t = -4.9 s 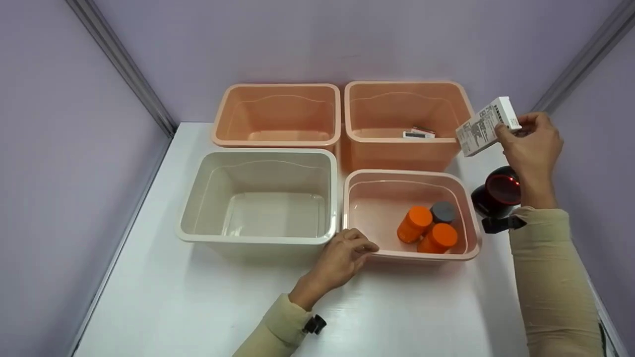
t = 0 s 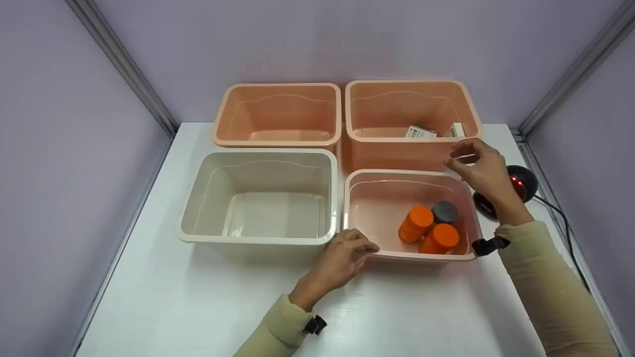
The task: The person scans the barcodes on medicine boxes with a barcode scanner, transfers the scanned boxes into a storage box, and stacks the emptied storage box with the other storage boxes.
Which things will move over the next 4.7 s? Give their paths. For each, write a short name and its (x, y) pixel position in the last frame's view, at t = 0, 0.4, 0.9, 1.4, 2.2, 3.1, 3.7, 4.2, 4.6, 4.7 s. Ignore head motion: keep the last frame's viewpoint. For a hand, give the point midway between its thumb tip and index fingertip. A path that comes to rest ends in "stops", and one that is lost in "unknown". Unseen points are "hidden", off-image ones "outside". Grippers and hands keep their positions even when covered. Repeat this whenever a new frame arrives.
orange medicine bottle: (416, 224) (416, 224) (416, 224) (416, 224) (414, 225) (403, 227) stops
right hand: (447, 154) (439, 166) (436, 180) (429, 196) (416, 212) (407, 218) stops

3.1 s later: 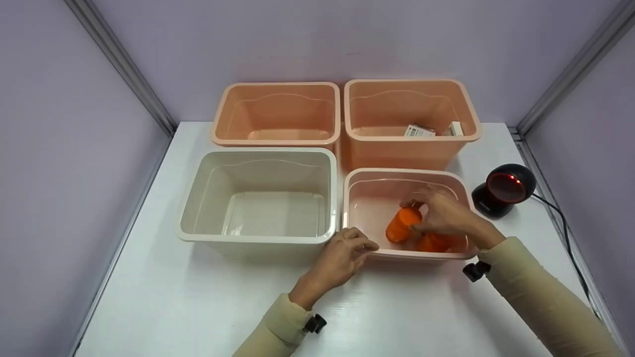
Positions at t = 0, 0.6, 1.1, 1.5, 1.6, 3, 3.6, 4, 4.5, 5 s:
orange medicine bottle: (403, 225) (398, 226) (399, 225) (399, 224) (399, 223) (430, 194) (453, 187) (469, 182) (490, 178) (503, 178)
right hand: (407, 217) (401, 219) (402, 221) (404, 218) (405, 217) (437, 185) (462, 178) (481, 173) (501, 171) (513, 169)

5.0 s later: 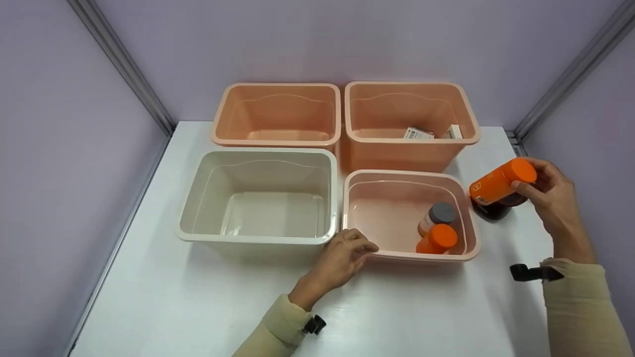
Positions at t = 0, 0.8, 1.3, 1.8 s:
orange medicine bottle: (502, 181) (503, 195) (505, 199) (514, 198)
right hand: (511, 172) (511, 185) (514, 190) (523, 191)

